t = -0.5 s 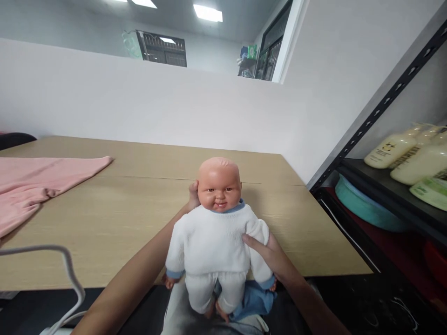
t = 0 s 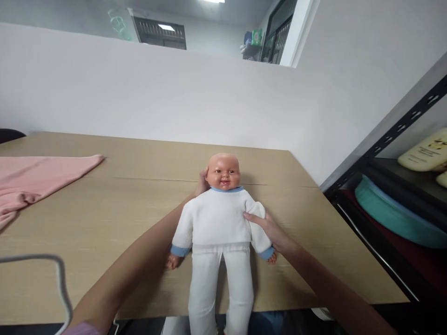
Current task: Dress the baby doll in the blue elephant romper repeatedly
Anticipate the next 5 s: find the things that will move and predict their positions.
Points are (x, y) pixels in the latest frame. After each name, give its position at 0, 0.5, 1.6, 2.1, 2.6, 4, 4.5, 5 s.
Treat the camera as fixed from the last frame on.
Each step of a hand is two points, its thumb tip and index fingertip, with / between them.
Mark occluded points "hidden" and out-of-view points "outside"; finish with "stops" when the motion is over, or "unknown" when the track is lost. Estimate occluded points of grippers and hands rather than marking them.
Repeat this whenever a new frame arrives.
baby doll in white outfit: (221, 234) (220, 215) (222, 211) (222, 211) (222, 211) (219, 204) stops
blue elephant romper: (269, 322) (269, 322) (269, 322) (269, 322) (269, 322) (269, 322) (269, 322) outside
right hand: (243, 213)/(242, 208) (244, 211)/(250, 196) (249, 212)/(256, 200) stops

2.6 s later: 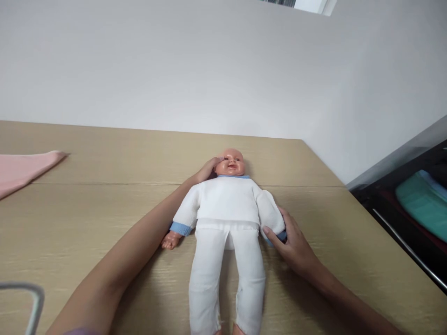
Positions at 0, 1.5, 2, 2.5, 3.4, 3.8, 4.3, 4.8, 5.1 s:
baby doll in white outfit: (228, 221) (229, 231) stops
blue elephant romper: outside outside outside outside hidden outside (329, 332) hidden hidden
left hand: (226, 157)/(235, 163) (191, 268)/(194, 253) outside outside unknown

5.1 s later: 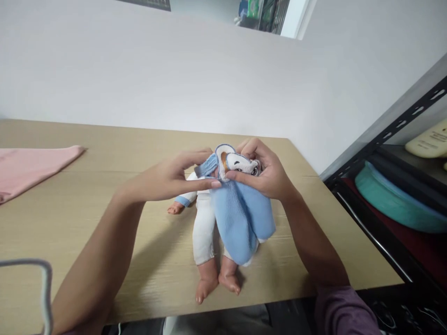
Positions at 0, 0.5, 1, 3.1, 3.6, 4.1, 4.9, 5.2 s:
blue elephant romper: (239, 202) (226, 194) (222, 202) (235, 224) (230, 278) (219, 274) (219, 267) (221, 270)
left hand: (217, 186)/(221, 176) (216, 173)/(213, 172) (211, 193)/(215, 181) (207, 193)/(206, 209) (221, 258)/(213, 245) (205, 252)/(202, 248) (207, 258)/(207, 251) (209, 257)/(211, 252)
right hand: (227, 177)/(243, 164) (254, 172)/(264, 160) (245, 210)/(228, 186) unknown

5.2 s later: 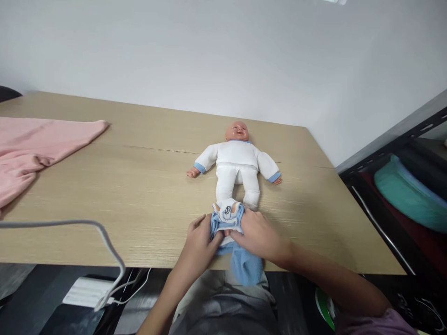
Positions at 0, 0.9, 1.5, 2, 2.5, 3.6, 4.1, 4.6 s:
blue elephant romper: (235, 237) (234, 203) (237, 208) (243, 210) (244, 208) (243, 199) stops
left hand: (222, 228)/(223, 224) (223, 206)/(225, 191) (222, 180)/(219, 174) (251, 198)/(252, 192) (251, 186)/(248, 188) (226, 212)/(238, 205) (240, 203)/(244, 201) (239, 204)/(240, 200)
right hand: (230, 229)/(223, 220) (236, 209)/(232, 192) (254, 208)/(247, 199) (255, 219)/(249, 208) (259, 195)/(249, 190) (265, 202)/(253, 201) (267, 195)/(253, 194) (255, 207)/(248, 196)

